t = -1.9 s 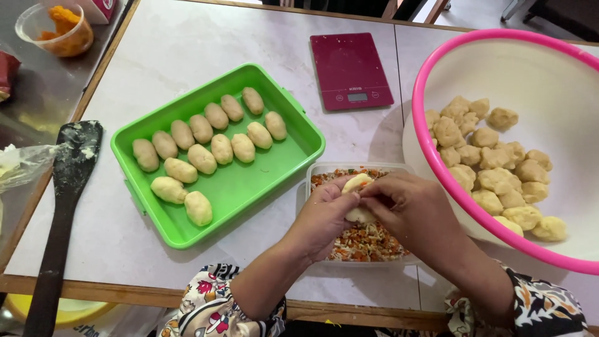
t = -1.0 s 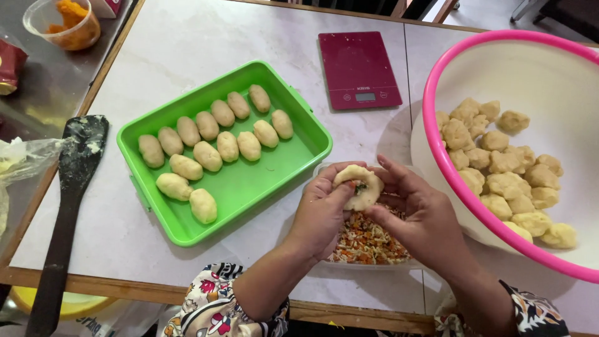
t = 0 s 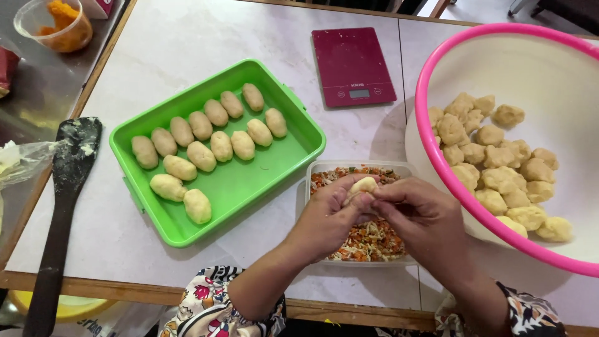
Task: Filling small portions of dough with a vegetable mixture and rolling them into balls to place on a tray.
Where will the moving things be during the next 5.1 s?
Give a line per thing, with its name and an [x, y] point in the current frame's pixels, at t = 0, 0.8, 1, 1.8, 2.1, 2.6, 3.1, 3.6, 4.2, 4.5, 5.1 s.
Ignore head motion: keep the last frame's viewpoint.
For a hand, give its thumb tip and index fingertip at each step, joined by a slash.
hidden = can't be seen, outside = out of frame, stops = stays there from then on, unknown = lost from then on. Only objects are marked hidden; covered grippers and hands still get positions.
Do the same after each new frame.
vegetable-filled dough piece: [362, 190] [354, 196] [365, 199] [356, 200] [364, 201] [367, 187] [366, 196] [385, 196] [408, 197] [423, 196] [410, 207]
left hand: [368, 196]/[376, 178] [359, 201]/[371, 185] [353, 203]/[368, 175] [351, 205]/[360, 156] [357, 216]/[363, 149] [368, 187]/[379, 168] [380, 203]/[377, 159] [313, 177]/[345, 145] [286, 150]/[310, 139] [296, 152]/[313, 143] [305, 157]/[312, 144]
right hand: [376, 200]/[373, 189] [364, 207]/[360, 198] [384, 210]/[380, 196] [368, 209]/[362, 190] [370, 209]/[366, 163] [381, 211]/[390, 163] [375, 206]/[371, 187] [405, 182]/[387, 177] [441, 183]/[400, 169] [419, 196]/[406, 197] [427, 197]/[402, 178]

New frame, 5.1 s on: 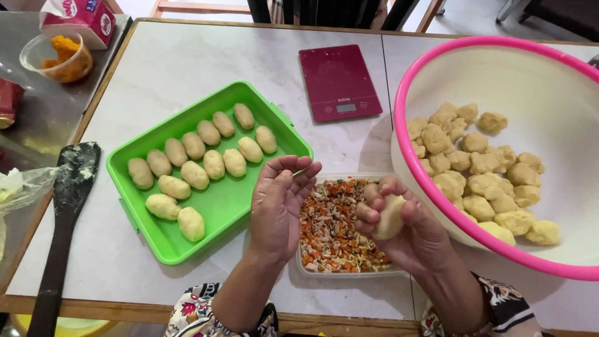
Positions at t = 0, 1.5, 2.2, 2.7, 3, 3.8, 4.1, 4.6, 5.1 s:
vegetable-filled dough piece: [389, 217] [374, 212] [381, 205] [392, 223] [373, 204] [384, 216] [386, 211] [389, 219] [381, 218]
left hand: [288, 173]/[294, 160] [278, 170]/[281, 159] [318, 185]/[322, 177] [301, 176]/[304, 169] [303, 176]/[306, 169] [298, 176]/[301, 166] stops
right hand: [404, 208]/[382, 190] [393, 205]/[364, 181] [403, 195]/[384, 188] [401, 209]/[381, 212] [396, 191]/[366, 176] [400, 200]/[373, 177] [391, 220]/[373, 204] [397, 203]/[377, 179] [404, 202]/[380, 199]

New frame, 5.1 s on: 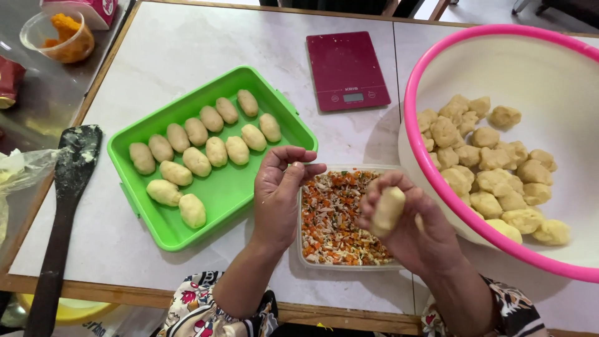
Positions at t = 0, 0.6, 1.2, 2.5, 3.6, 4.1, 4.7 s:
vegetable-filled dough piece: [387, 212] [384, 211] [381, 211] [379, 215] [326, 208] [263, 198] [210, 190]
left hand: [299, 163]/[302, 155] [300, 162]/[303, 156] [298, 162]/[300, 153] [297, 162]/[299, 156] [330, 195]/[335, 180] [218, 190]/[205, 177] [252, 217]/[243, 190]
right hand: [412, 195]/[386, 191] [398, 199]/[394, 216] [418, 182]/[389, 185] [408, 187]/[384, 197] [399, 232]/[396, 179] [417, 238]/[417, 184] [524, 171]/[509, 156]

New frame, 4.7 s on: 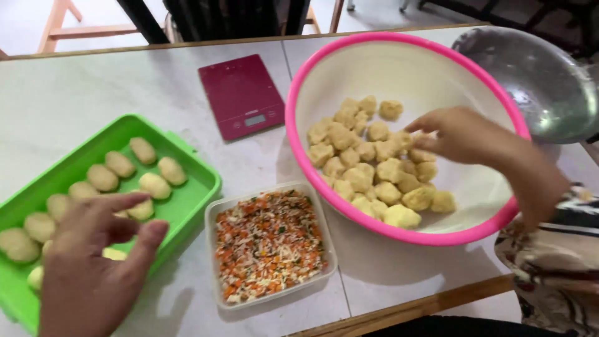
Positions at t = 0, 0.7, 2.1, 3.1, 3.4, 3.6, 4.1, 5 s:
plain dough portion: [390, 169] [415, 155] [223, 182] [221, 193] [206, 187] [224, 195] [211, 200] [203, 195]
left hand: [161, 226]/[148, 202] [308, 193]/[310, 182] [242, 172]/[283, 153] [252, 184]/[279, 159] [239, 177]/[278, 160] [244, 175]/[280, 159] [242, 177]/[276, 164] [255, 190]/[265, 153]
right hand: [414, 144]/[404, 133] [399, 168]/[399, 152] [245, 295]/[247, 190] [263, 287]/[266, 182] [274, 300]/[249, 192] [296, 231]/[265, 195] [267, 231]/[265, 200] [272, 217]/[267, 168]

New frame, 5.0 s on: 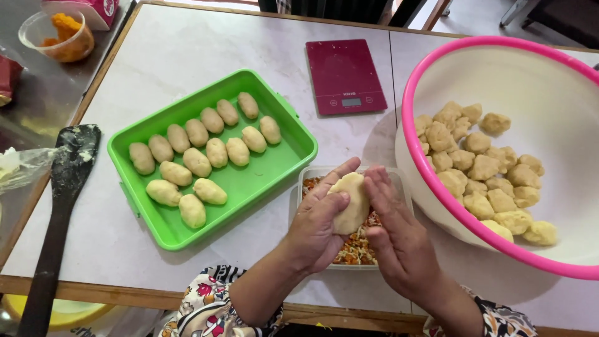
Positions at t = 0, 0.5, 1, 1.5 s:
plain dough portion: [348, 203] [347, 207] [351, 205] [342, 186]
left hand: [349, 197]/[359, 160] [312, 174]/[366, 165] [355, 213]/[371, 162] [348, 188]/[354, 168]
right hand: [372, 229]/[373, 178] [410, 286]/[353, 190] [365, 210]/[367, 167] [369, 185]/[367, 159]

